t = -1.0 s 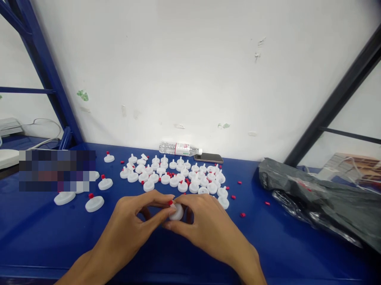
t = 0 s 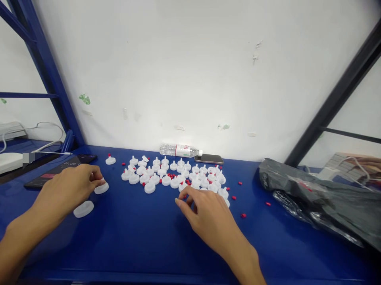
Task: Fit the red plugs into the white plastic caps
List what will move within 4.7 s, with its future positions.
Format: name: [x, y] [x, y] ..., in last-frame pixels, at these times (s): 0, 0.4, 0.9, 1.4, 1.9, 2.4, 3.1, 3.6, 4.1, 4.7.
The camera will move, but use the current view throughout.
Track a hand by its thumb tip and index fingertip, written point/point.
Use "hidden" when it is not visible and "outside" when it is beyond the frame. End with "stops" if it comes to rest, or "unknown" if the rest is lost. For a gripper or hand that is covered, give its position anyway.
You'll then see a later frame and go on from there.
white plastic spout cap: [150, 188] [150, 188] [150, 188] [168, 205] [176, 204] [176, 204] stops
small red plug: [143, 184] [143, 184] [144, 184] [144, 184] [144, 184] [143, 194] [143, 211] [144, 205] [163, 199] [164, 199]
left hand: [104, 174]/[98, 185] [102, 178]/[103, 181] [145, 182]/[145, 175] [168, 199]/[163, 203] [139, 186]/[143, 181] [139, 190]/[142, 192] [137, 184]/[139, 181] [138, 204]/[141, 210] [159, 201]/[165, 202] [163, 199]/[170, 202]
right hand: [180, 200]/[179, 204] [179, 200]/[179, 205] [180, 200]/[179, 204] [165, 215]/[169, 193] [172, 211]/[178, 209] [172, 212]/[176, 206] [171, 211]/[174, 205] [172, 213]/[177, 212] [170, 215]/[173, 211] [171, 216]/[173, 210]

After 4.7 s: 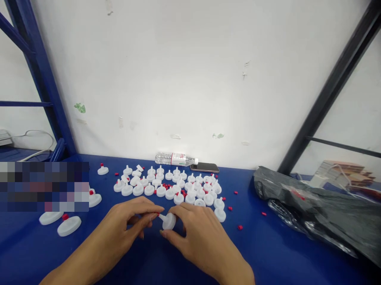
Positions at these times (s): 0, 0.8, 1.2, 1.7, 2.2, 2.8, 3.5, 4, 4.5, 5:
white plastic spout cap: [168, 222] [166, 222] [144, 216] [96, 211] [98, 204] [98, 208] stops
small red plug: [158, 214] [163, 213] [145, 210] [117, 205] [94, 201] stops
white plastic spout cap: [220, 215] [220, 215] [220, 215] [220, 215] [220, 215] [220, 215] [224, 213] [188, 254] [172, 230] [173, 232]
small red plug: [240, 227] [240, 227] [240, 227] [240, 227] [240, 227] [240, 227] [240, 227] [240, 227] [240, 227] [218, 218]
left hand: [157, 213]/[164, 217] [165, 215]/[167, 212] [149, 208]/[153, 206] [95, 198]/[94, 205] [105, 197]/[106, 194] [140, 206]/[149, 189] [149, 197]/[152, 189] unknown
right hand: [165, 232]/[168, 225] [160, 234]/[163, 227] [160, 230]/[160, 207] [202, 196]/[196, 198] [228, 203]/[225, 202] [220, 206]/[216, 208] [224, 203]/[222, 210] [174, 243]/[175, 243] [250, 234]/[240, 222] [217, 219]/[217, 225]

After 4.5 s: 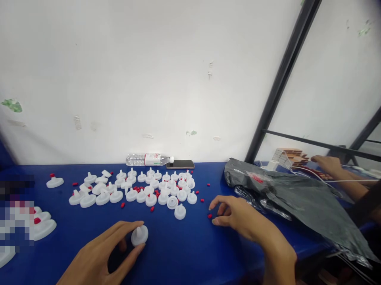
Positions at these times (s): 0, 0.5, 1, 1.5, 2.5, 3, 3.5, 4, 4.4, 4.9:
white plastic spout cap: [139, 235] [139, 238] [140, 243] [135, 242] [129, 249] [117, 241] [64, 229] stops
small red plug: [210, 216] [184, 213] [143, 231] [137, 234] hidden hidden [58, 219] [61, 220] stops
white plastic spout cap: [180, 212] [180, 212] [180, 212] [180, 212] [180, 212] [180, 212] [180, 212] [157, 242] stops
left hand: [141, 243]/[141, 225] [144, 242]/[144, 227] [143, 249]/[146, 240] [139, 245]/[140, 243] unknown
right hand: [217, 221]/[210, 212] [183, 214]/[183, 220] [146, 232]/[141, 235] [141, 235]/[134, 234] [129, 246]/[129, 236] [161, 226]/[169, 220] [184, 204]/[182, 201] [152, 241]/[149, 236] [228, 191]/[229, 191] [227, 200]/[229, 204]

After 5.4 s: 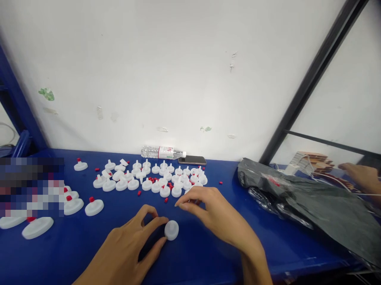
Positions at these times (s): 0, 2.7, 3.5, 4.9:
white plastic spout cap: [171, 230] hidden [80, 205] [80, 205]
small red plug: [176, 206] hidden [77, 197] [77, 197]
white plastic spout cap: [187, 195] [187, 195] [158, 226] [153, 228]
small red plug: hidden [213, 198] [165, 221] [158, 220]
left hand: [158, 233]/[169, 221] [110, 193]/[109, 191] [159, 233]/[163, 214] [157, 230]/[160, 222]
right hand: [180, 205]/[174, 209] [217, 197]/[214, 199] [170, 224]/[160, 227] [158, 222]/[153, 223]

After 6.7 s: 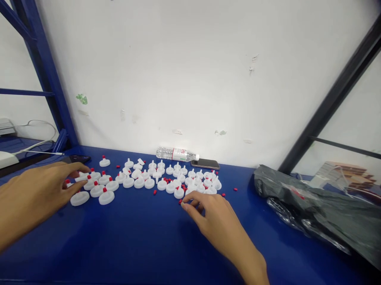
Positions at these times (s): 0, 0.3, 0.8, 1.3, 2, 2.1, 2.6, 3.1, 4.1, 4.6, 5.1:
white plastic spout cap: hidden hidden hidden [205, 199] [205, 199] [205, 199] [205, 199] [171, 230] [174, 226] [174, 226] [176, 229]
small red plug: hidden hidden hidden hidden hidden hidden hidden [206, 200] [206, 200] [202, 200] [178, 218]
left hand: [87, 173]/[86, 172] [116, 183]/[120, 179] [101, 179]/[107, 183] [124, 175]/[124, 178] [169, 221]/[172, 228] [169, 223]/[173, 230] [170, 225]/[176, 207] [173, 234]/[180, 228] [173, 230]/[179, 223] [173, 230]/[179, 223] [172, 230]/[180, 229]
right hand: [185, 205]/[181, 207] [185, 204]/[182, 207] [189, 202]/[186, 205] [215, 197]/[212, 189] [203, 210]/[200, 199] [206, 205]/[202, 185] [195, 222]/[190, 204] [199, 206]/[195, 200] [209, 205]/[206, 198] [205, 201]/[204, 205] [177, 220]/[171, 221]

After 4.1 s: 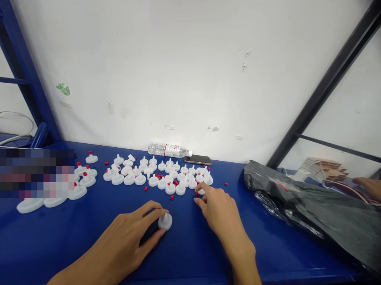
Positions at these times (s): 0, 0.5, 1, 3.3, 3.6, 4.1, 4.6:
small red plug: [197, 195] [193, 195] [168, 214] hidden hidden hidden hidden
white plastic spout cap: hidden hidden [204, 189] [197, 196] [205, 206] [205, 206] [201, 211]
small red plug: [215, 189] [215, 189] [215, 189] [215, 189] [215, 189] [212, 199] hidden
left hand: [163, 226]/[169, 218] [163, 226]/[169, 219] [162, 226]/[170, 224] [120, 213]/[118, 203] [162, 234]/[173, 226] [165, 230]/[177, 218] [164, 229]/[176, 216]
right hand: [199, 199]/[197, 192] [196, 196]/[195, 200] [167, 216]/[160, 217] [198, 205]/[192, 206] [218, 191]/[215, 183] [215, 198]/[210, 201] [203, 206]/[198, 207]

